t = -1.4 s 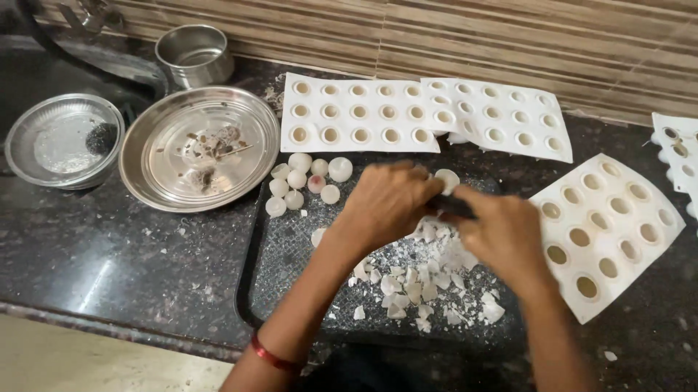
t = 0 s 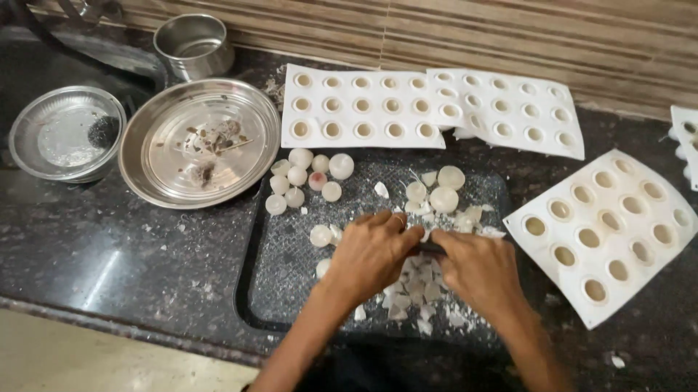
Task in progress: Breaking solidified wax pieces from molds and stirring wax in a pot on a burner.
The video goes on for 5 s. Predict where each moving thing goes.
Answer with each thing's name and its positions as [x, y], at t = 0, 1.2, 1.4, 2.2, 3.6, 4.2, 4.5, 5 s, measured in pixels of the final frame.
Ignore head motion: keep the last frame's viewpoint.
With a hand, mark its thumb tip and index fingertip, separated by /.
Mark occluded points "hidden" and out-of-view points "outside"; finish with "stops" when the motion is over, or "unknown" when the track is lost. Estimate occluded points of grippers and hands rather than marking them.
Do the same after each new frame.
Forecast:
metal bench scraper with black handle: [430, 249] [442, 198] [469, 211] [472, 206] [505, 231] [458, 251] [491, 234] [467, 248]
left hand: [416, 234]/[416, 227] [374, 184]/[360, 150] [448, 196]/[440, 141] [452, 197]/[445, 149] [460, 230]/[464, 201] [444, 243]/[444, 219] [459, 227]/[465, 206] [460, 242]/[460, 217]
right hand: [451, 251]/[432, 229] [455, 228]/[475, 169] [461, 222]/[470, 163] [466, 219]/[469, 170] [511, 258]/[512, 225] [460, 264]/[472, 246] [501, 260]/[508, 226] [476, 261]/[478, 230]

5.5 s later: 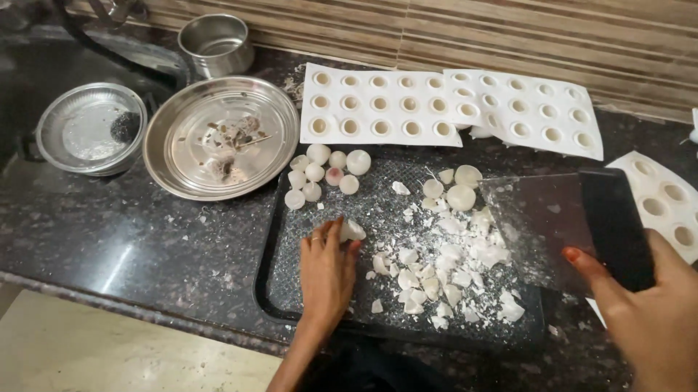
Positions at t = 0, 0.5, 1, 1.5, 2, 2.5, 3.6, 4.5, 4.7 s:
metal bench scraper with black handle: [567, 231] [519, 246] [437, 229] [417, 237] [493, 223] [444, 229] [558, 226] [549, 223] [463, 230]
left hand: [353, 238]/[340, 215] [407, 231]/[400, 220] [409, 244]/[395, 180] [408, 223]/[407, 213] [441, 209]/[449, 191] [432, 214]/[430, 203] [517, 214]/[517, 189] [524, 205]/[532, 182] [465, 213]/[470, 200]
right hand: [570, 255]/[601, 246] [527, 267]/[555, 265] [456, 252]/[463, 208] [447, 245]/[438, 227] [488, 223]/[497, 216] [454, 233]/[456, 215] [539, 235]/[566, 216] [525, 233]/[556, 204] [480, 229]/[481, 213]

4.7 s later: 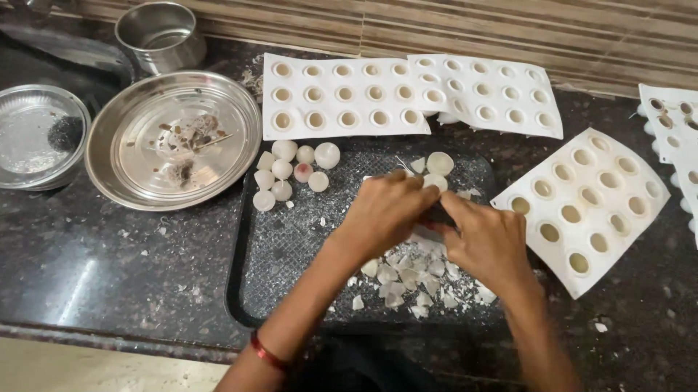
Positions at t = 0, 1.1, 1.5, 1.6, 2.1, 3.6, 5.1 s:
metal bench scraper with black handle: [434, 219] [479, 209] [544, 216] [567, 217] [453, 219] [429, 197] [425, 219]
pile of broken white wax pieces: [414, 275] [414, 275] [433, 261] [436, 258] [409, 276] stops
left hand: [434, 202]/[439, 189] [421, 227]/[417, 205] [409, 249]/[402, 221] [404, 248]/[398, 218] [403, 201]/[389, 163] [415, 200]/[422, 165] [416, 206]/[408, 172]
right hand: [451, 217]/[450, 201] [491, 232]/[514, 223] [530, 235]/[555, 235] [552, 237]/[574, 234] [465, 237]/[496, 200] [430, 223]/[428, 171] [422, 239]/[415, 181]

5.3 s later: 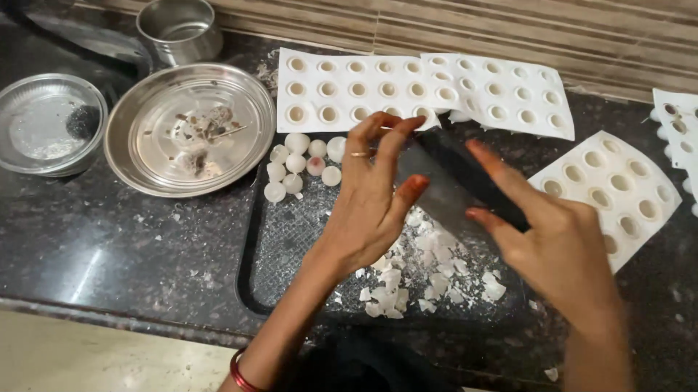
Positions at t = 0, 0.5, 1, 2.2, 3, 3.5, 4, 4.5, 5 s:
metal bench scraper with black handle: [456, 187] [423, 219] [475, 212] [433, 197] [596, 218] [546, 224] [469, 225] [453, 218] [468, 205]
large white wax ball: [444, 184] [444, 184] [444, 184] [444, 184] [453, 186] [395, 218] hidden hidden hidden
pile of broken white wax pieces: [425, 270] [425, 270] [421, 266] [445, 276] stops
left hand: [422, 182]/[411, 131] [377, 246]/[364, 218] [400, 251]/[400, 223] [378, 248]/[378, 220] [451, 191]/[449, 178] [406, 228]/[402, 206] [442, 245]/[447, 184] [447, 204]/[456, 189] [437, 193]/[453, 179]
right hand: [470, 222]/[479, 153] [438, 241]/[439, 187] [479, 233]/[513, 167] [465, 228]/[462, 190] [582, 241]/[678, 186] [544, 245]/[608, 191] [480, 248]/[499, 222] [452, 227]/[464, 202] [489, 222]/[485, 203]

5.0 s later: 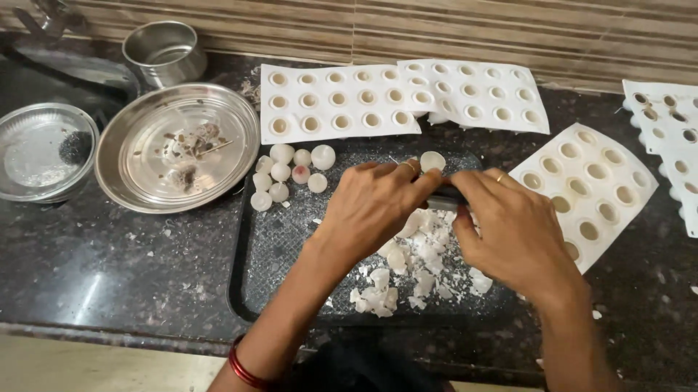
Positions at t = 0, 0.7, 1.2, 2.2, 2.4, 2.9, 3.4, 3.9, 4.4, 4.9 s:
metal bench scraper with black handle: [444, 198] [466, 189] [431, 207] [421, 214] [427, 214] hidden hidden hidden hidden [425, 225]
left hand: [414, 189]/[428, 175] [470, 149]/[437, 152] [441, 178]/[414, 183] [426, 173]/[407, 181] [427, 157]/[412, 180] [461, 156]/[441, 166] [477, 157]/[447, 170] [450, 168]/[428, 176] [444, 170]/[422, 180] [422, 189]/[411, 195]
right hand: [464, 213]/[460, 195] [495, 134]/[494, 160] [451, 170]/[449, 185] [437, 176]/[439, 184] [442, 161]/[444, 178] [474, 166]/[473, 179] [508, 160]/[499, 182] [472, 176]/[471, 186] [455, 184]/[462, 193] [426, 210]/[440, 205]

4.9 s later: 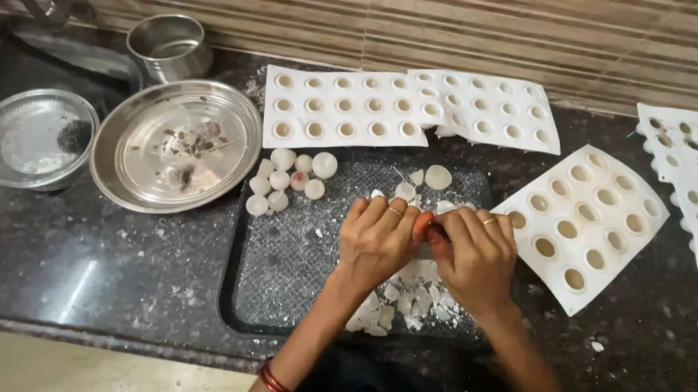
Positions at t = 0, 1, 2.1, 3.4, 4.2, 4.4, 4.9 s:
metal bench scraper with black handle: [425, 244] [408, 225] [540, 177] [506, 185] [523, 208] [529, 222] [499, 170]
pile of broken white wax pieces: [404, 296] [404, 296] [404, 296] [404, 296] [423, 255] [427, 260] [406, 260]
left hand: [425, 207]/[412, 211] [400, 212]/[370, 159] [395, 233]/[358, 194] [378, 234]/[348, 202] [415, 267]/[391, 235] [398, 263]/[406, 233] [358, 220]/[350, 184]
right hand: [427, 228]/[442, 223] [424, 248]/[410, 186] [535, 198]/[609, 118] [481, 233]/[519, 176] [525, 228]/[593, 166] [529, 246]/[590, 185] [504, 203]/[569, 142]

